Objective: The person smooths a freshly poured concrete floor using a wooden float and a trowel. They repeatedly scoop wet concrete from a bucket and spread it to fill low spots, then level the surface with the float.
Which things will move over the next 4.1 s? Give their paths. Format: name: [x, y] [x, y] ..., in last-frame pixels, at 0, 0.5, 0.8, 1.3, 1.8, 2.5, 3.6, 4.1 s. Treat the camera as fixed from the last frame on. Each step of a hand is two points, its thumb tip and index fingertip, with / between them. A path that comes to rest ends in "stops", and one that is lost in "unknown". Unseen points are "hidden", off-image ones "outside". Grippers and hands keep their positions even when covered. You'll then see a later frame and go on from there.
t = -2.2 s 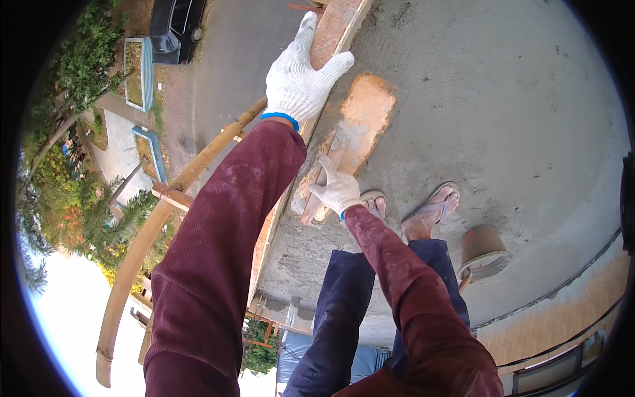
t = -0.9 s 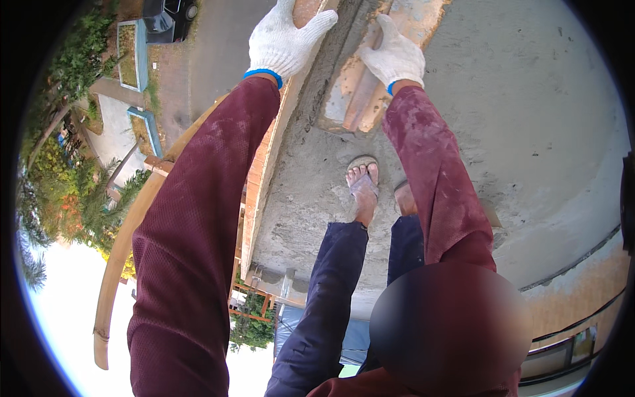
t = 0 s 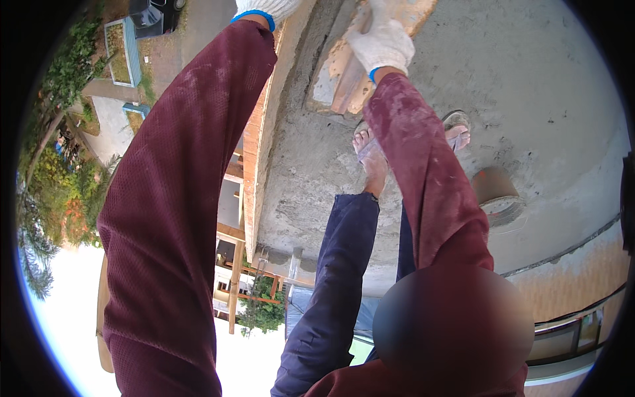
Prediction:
wooden concrete float: [369, 48] [535, 116] [497, 107] [482, 115] stops
pointed trowel with wooden handle: [476, 240] [476, 240] [476, 240] [486, 234] [492, 256] [382, 179] [327, 133] [353, 129]
left hand: outside outside outside [234, 47]/[203, 38] [253, 44]/[232, 26] [253, 41]/[228, 24] [258, 40]/[239, 23] [249, 42]/[233, 25]
right hand: [359, 28]/[377, 0] [548, 99]/[575, 89] [495, 104]/[524, 87] [490, 223]/[494, 222] [481, 280]/[493, 269] [439, 136]/[448, 110] [385, 95]/[395, 77] [384, 115]/[390, 89]

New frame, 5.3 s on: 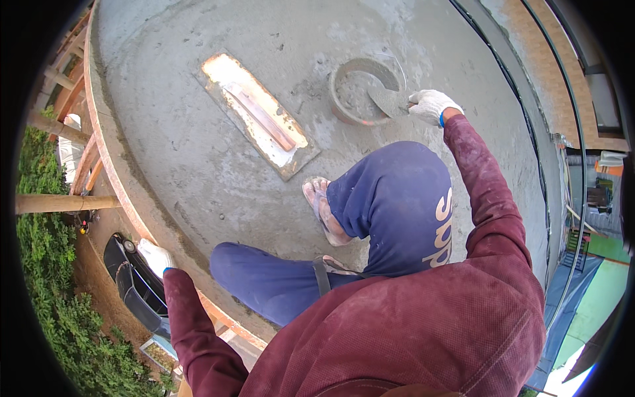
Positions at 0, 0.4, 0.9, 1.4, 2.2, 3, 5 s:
wooden concrete float: [256, 114] [256, 114] [256, 114] [256, 114] [256, 114] [256, 114] [186, 170]
pointed trowel with wooden handle: [397, 103] [382, 105] [386, 103] [384, 109] [248, 134] [234, 227] hidden
right hand: [414, 109]/[413, 106] [394, 113]/[393, 109] [400, 129]/[400, 119] [400, 128]/[399, 126] [294, 128]/[278, 111] [256, 214]/[244, 211] [170, 168]/[159, 146]

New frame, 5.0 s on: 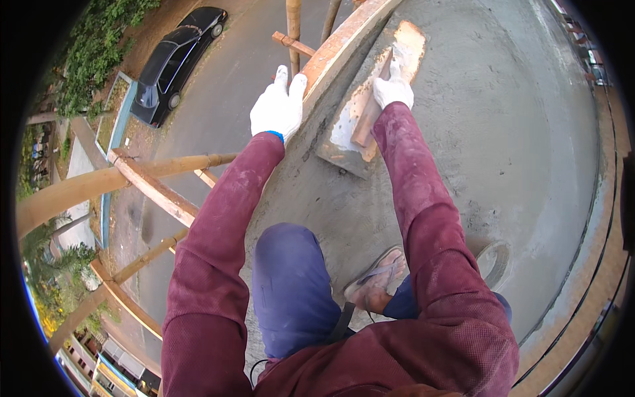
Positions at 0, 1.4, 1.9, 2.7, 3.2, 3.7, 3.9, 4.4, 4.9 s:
wooden concrete float: [373, 99] [440, 179] [415, 154] [454, 218] [429, 195] [421, 165] [446, 152] [564, 262] [443, 319]
left hand: [301, 79]/[279, 69] [307, 71]/[288, 61] [281, 77]/[279, 64] [277, 71]/[277, 72] [265, 70]/[261, 67] [269, 67]/[266, 66] [285, 62]/[271, 58] [307, 69]/[279, 49] [294, 71]/[274, 49]
right hand: [377, 81]/[396, 61] [442, 169]/[453, 160] [410, 144]/[428, 136] [457, 212]/[474, 224] [423, 204]/[448, 202] [415, 165]/[423, 153] [436, 162]/[453, 141] [564, 277]/[584, 265] [446, 327]/[459, 328]

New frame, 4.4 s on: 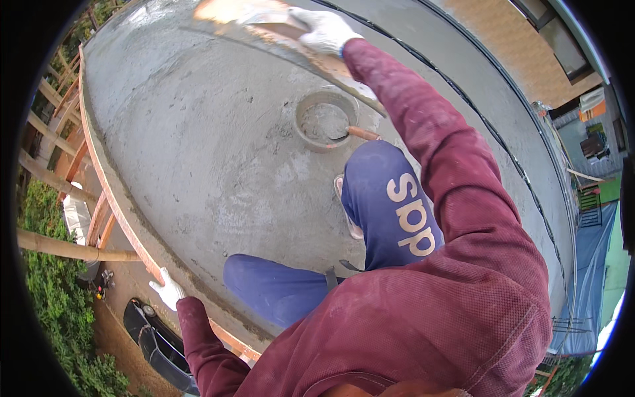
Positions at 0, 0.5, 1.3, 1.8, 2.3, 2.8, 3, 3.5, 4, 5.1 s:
wooden concrete float: [290, 42] [401, 153] [379, 150] stops
bundle of black cables: [496, 134] [496, 134] [496, 134] [277, 38] [304, 62] [324, 79] [380, 112] [413, 138] [426, 140] [345, 87]
left hand: [161, 270]/[151, 282] [163, 277]/[151, 286] [251, 292]/[238, 294] [159, 237]/[158, 242] [191, 181]/[182, 185] [238, 146]/[186, 153] [279, 97]/[206, 110] outside/[255, 41] [316, 13]/[310, 43] [318, 32]/[308, 58]
right hand: [304, 38]/[294, 10] [409, 149]/[414, 133] [428, 182]/[398, 171] [502, 147]/[489, 137] [517, 221]/[527, 188] [496, 206]/[500, 176] [502, 207]/[506, 172] [508, 215]/[504, 179] [523, 203]/[517, 181] [557, 336]/[551, 346]

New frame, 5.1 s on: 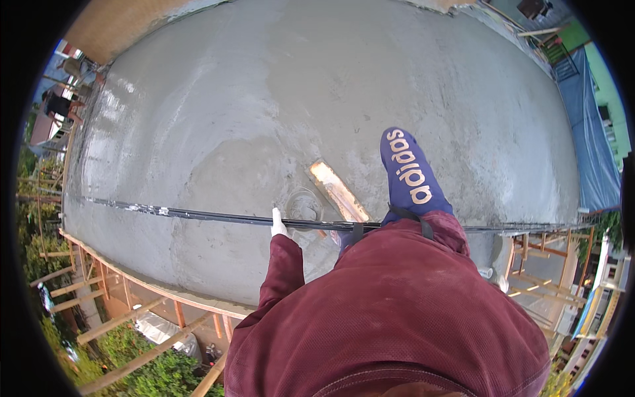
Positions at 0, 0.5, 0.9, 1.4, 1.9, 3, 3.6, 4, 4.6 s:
left hand: [274, 205]/[279, 211] [304, 294]/[309, 299] [350, 316]/[349, 317] [345, 260]/[332, 265] outside [416, 186]/[406, 186] [431, 180]/[435, 184] [378, 200]/[378, 201] [371, 196]/[365, 198]
right hand: [501, 267]/[504, 270] [442, 85]/[436, 69] [431, 115]/[427, 109] [454, 106]/[451, 101] [401, 139]/[393, 134] [443, 161]/[439, 155] [462, 148]/[464, 154] [400, 180]/[389, 184] [349, 201]/[344, 199]

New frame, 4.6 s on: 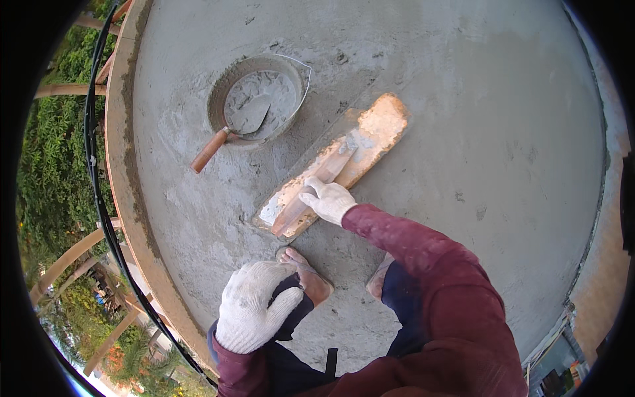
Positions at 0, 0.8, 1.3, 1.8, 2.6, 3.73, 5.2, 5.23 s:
wooden concrete float: [332, 167] [355, 105] [461, 158] [486, 269] [432, 157] [411, 168] stops
pointed trowel with wooden handle: [228, 131] [228, 131] [228, 131] [228, 131] [228, 131] [273, 85] [304, 116] [304, 117]
small concrete bucket: [256, 100] [256, 100] [256, 100] [256, 100] [256, 100] [254, 98] [260, 112] [261, 112]
left hand: [301, 298]/[291, 275] [331, 281]/[326, 249] [336, 201]/[338, 181] [310, 213]/[309, 198] [269, 246]/[268, 218] [187, 123]/[225, 111] [207, 130]/[241, 116] [208, 130]/[242, 117]
right hand: [305, 195]/[312, 181] [353, 106]/[347, 73] [459, 169]/[470, 139] [495, 265]/[499, 275] [448, 187]/[456, 159] [277, 86]/[279, 77] [311, 120]/[313, 117] [313, 122]/[315, 120]

